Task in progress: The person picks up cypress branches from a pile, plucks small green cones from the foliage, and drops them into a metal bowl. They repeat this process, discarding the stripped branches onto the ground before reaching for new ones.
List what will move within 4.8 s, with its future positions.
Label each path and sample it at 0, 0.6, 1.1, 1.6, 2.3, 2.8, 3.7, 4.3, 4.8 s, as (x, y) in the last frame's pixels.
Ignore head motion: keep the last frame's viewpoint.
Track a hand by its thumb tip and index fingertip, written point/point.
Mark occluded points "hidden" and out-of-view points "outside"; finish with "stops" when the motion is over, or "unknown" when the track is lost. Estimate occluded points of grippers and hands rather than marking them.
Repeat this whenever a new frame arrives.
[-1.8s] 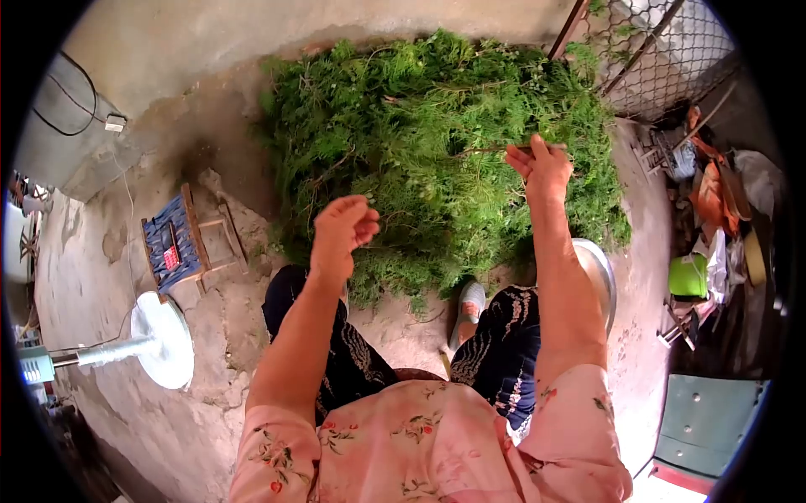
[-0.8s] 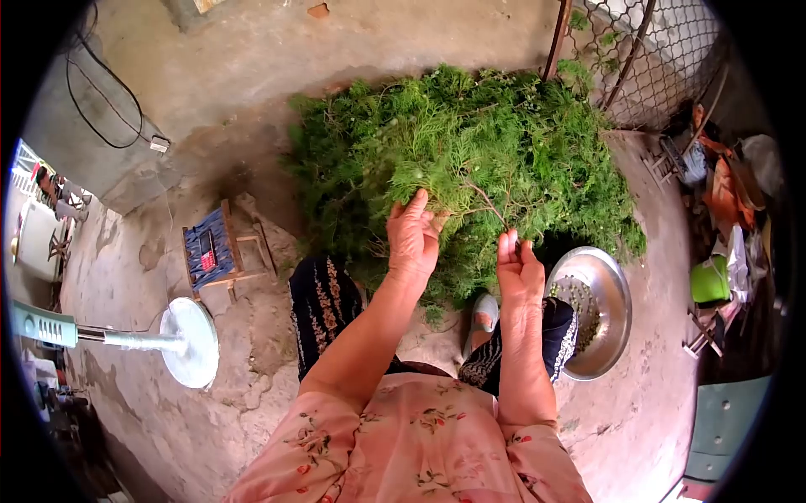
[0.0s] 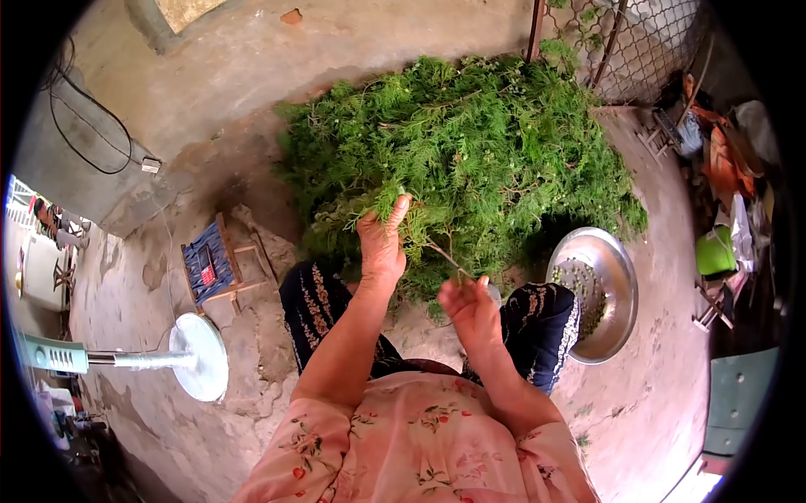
cypress branch with green cones: (397, 220) (450, 237) (466, 251) (466, 259) (463, 237) (443, 234) (434, 262) (433, 265) (428, 260)
left hand: (404, 198)/(397, 194) (457, 242)/(455, 249) (470, 252)/(472, 260) (468, 233)/(473, 239) (397, 248)/(395, 234) (430, 200)/(439, 210) (445, 268)/(438, 249) (439, 263)/(433, 260) (449, 260)/(442, 243)
right hand: (489, 278)/(475, 280) (485, 244)/(478, 233) (493, 257)/(483, 252) (547, 276)/(507, 290) (469, 293)/(460, 289) (434, 313)/(422, 309) (474, 272)/(467, 270) (489, 262)/(485, 254) (481, 257)/(473, 246)

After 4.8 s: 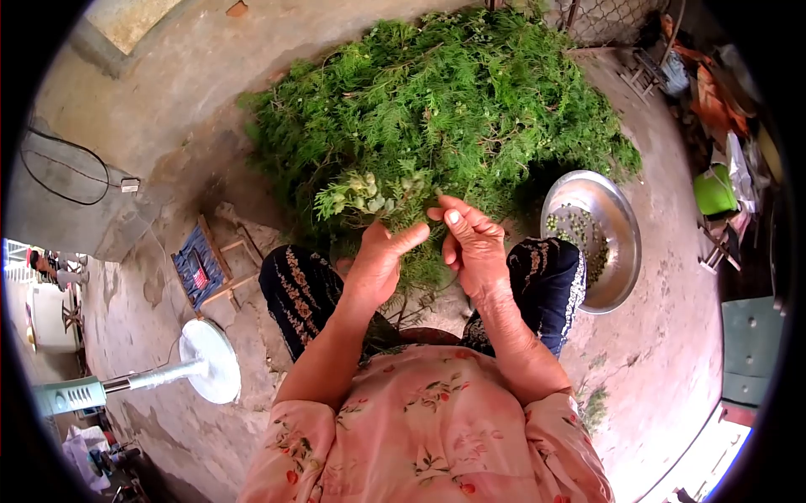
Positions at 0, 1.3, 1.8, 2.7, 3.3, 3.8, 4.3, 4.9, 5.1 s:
cypress branch with green cones: (395, 224) (472, 221) (525, 229) (504, 230) (457, 238) (453, 247) (456, 244) (452, 242) (448, 241)
left hand: (417, 220)/(411, 203) (483, 250)/(474, 225) (526, 243)/(519, 230) (506, 230)/(506, 219) (468, 251)/(465, 242) (453, 254)/(450, 237) (456, 251)/(455, 236) (450, 250)/(451, 238) (445, 252)/(446, 240)
right hand: (452, 212)/(443, 201) (484, 232)/(488, 230) (544, 251)/(549, 251) (578, 238)/(572, 232) (499, 227)/(503, 219) (511, 234)/(479, 224) (505, 243)/(487, 218) (489, 248)/(483, 220) (487, 242)/(481, 222)

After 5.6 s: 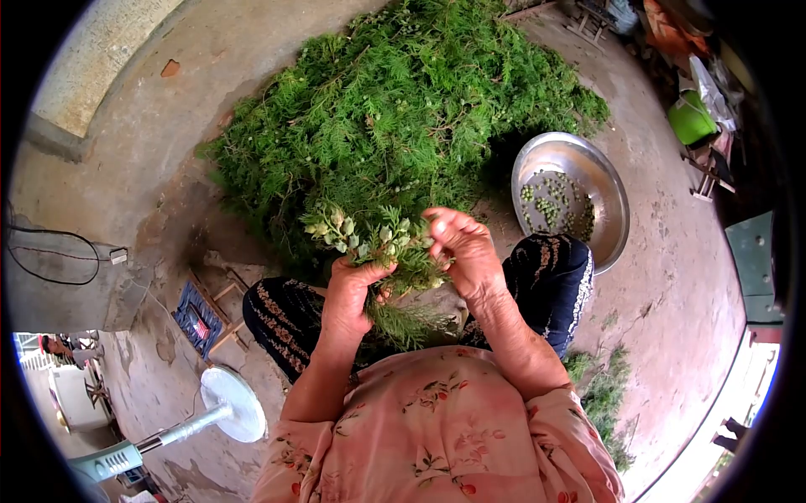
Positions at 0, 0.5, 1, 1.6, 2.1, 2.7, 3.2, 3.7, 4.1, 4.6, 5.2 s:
cypress branch with green cones: (388, 254) (385, 253) (363, 243) (376, 246) (378, 252) (365, 246) (368, 246) (364, 245) (366, 245) (369, 251) (360, 243)
left hand: (392, 260)/(390, 251) (386, 253)/(384, 248) (360, 239)/(356, 233) (388, 252)/(383, 248) (383, 251)/(386, 247) (372, 245)/(368, 242) (390, 253)/(387, 243) (368, 246)/(369, 250) (376, 245)/(379, 248) (385, 254)/(383, 255) (376, 245)/(376, 248)
right hand: (436, 223)/(429, 215) (427, 227)/(419, 227) (456, 217)/(442, 227) (442, 220)/(438, 223) (416, 228)/(407, 229) (404, 249)/(402, 230) (391, 245)/(399, 237) (436, 216)/(424, 223) (415, 220)/(406, 224) (405, 231)/(400, 226) (396, 233)/(394, 235)

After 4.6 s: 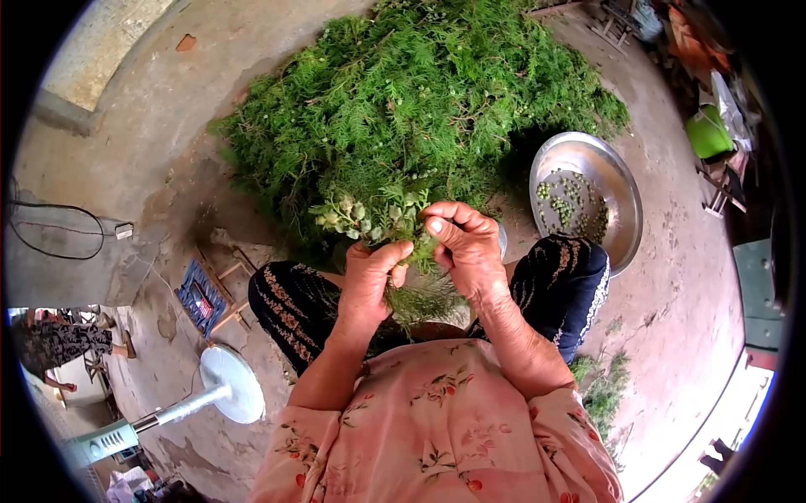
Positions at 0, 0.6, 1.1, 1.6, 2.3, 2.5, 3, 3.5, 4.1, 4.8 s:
cypress branch with green cones: (390, 239) (381, 229) (386, 229) (380, 223) (312, 179) (294, 186) (283, 200) (275, 226) (286, 221) (302, 195)
handful of small green cones: hidden hidden hidden (436, 248) (527, 203) (567, 198) hidden hidden hidden hidden
left hand: (406, 243)/(404, 244) (397, 233)/(397, 236) (401, 236)/(396, 241) (403, 230)/(403, 232) (296, 149)/(296, 150) (261, 155)/(265, 156) (247, 170)/(252, 170) (240, 191)/(235, 196) (243, 175)/(254, 176) (257, 163)/(266, 161)
right hand: (429, 221)/(424, 215) (419, 222)/(417, 223) (423, 218)/(416, 223) (427, 216)/(423, 211) (523, 186)/(522, 189) (549, 198)/(569, 198) (405, 292)/(400, 293) (406, 337)/(400, 335) (464, 357)/(460, 361) (437, 256)/(434, 256)

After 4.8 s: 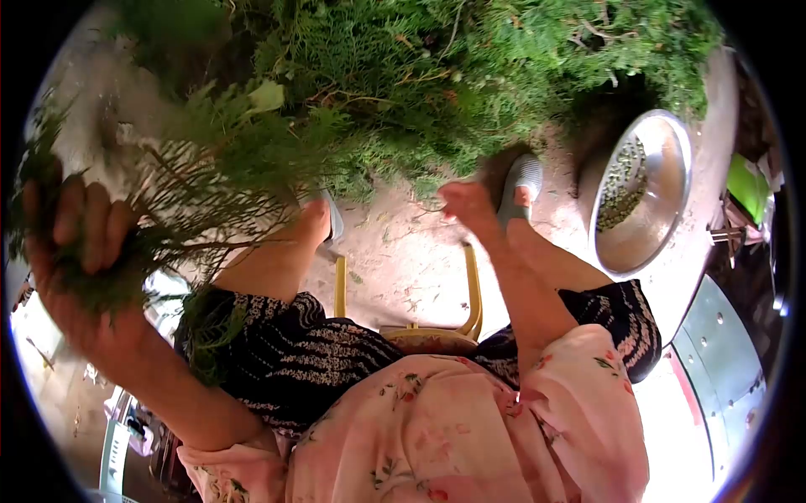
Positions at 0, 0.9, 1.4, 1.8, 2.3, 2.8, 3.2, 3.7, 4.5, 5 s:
cypress branch with green cones: (176, 201) (137, 189) (123, 203) (124, 205) (121, 202) (124, 187) (72, 173) outside outside outside
left hand: (35, 200)/(51, 171) (25, 199)/(35, 180) (28, 202)/(38, 176) (27, 211)/(36, 175) (29, 199)/(39, 179) (30, 171)/(54, 130) (54, 140)/(122, 67) outside/(550, 499) outside outside
right hand: (446, 198)/(440, 195) (419, 170)/(427, 170) (442, 180)/(439, 173) (429, 171)/(434, 170) (438, 180)/(440, 172) (597, 198)/(589, 194) (553, 161)/(542, 146) outside (591, 460)/(605, 459) outside/(489, 502)

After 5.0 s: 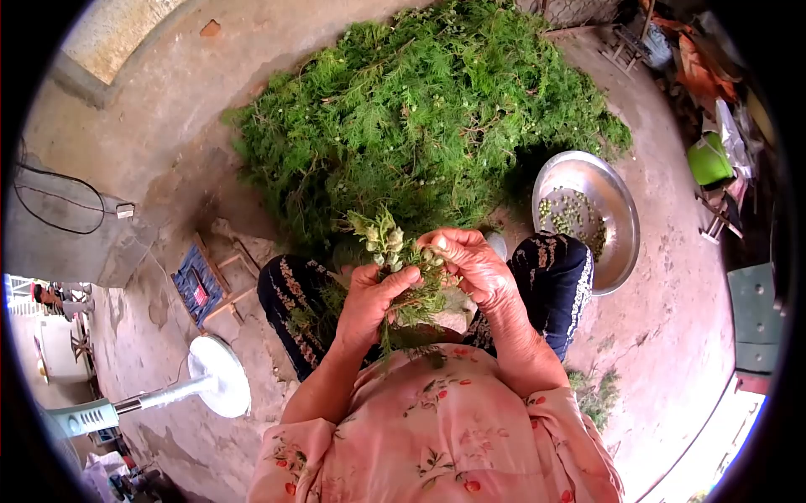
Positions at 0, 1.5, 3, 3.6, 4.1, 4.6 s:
cypress branch with green cones: (397, 267) (378, 264) (419, 259) stops
left hand: (412, 269)/(415, 267) (403, 261)/(396, 259) (430, 254)/(422, 267) (432, 259)/(427, 265) (427, 252)/(432, 253) (436, 258)/(434, 250)
right hand: (437, 240)/(423, 243) (426, 258)/(417, 254) (438, 259)/(438, 249) (440, 249)/(440, 249) (459, 244)/(450, 243) (445, 245)/(443, 254)

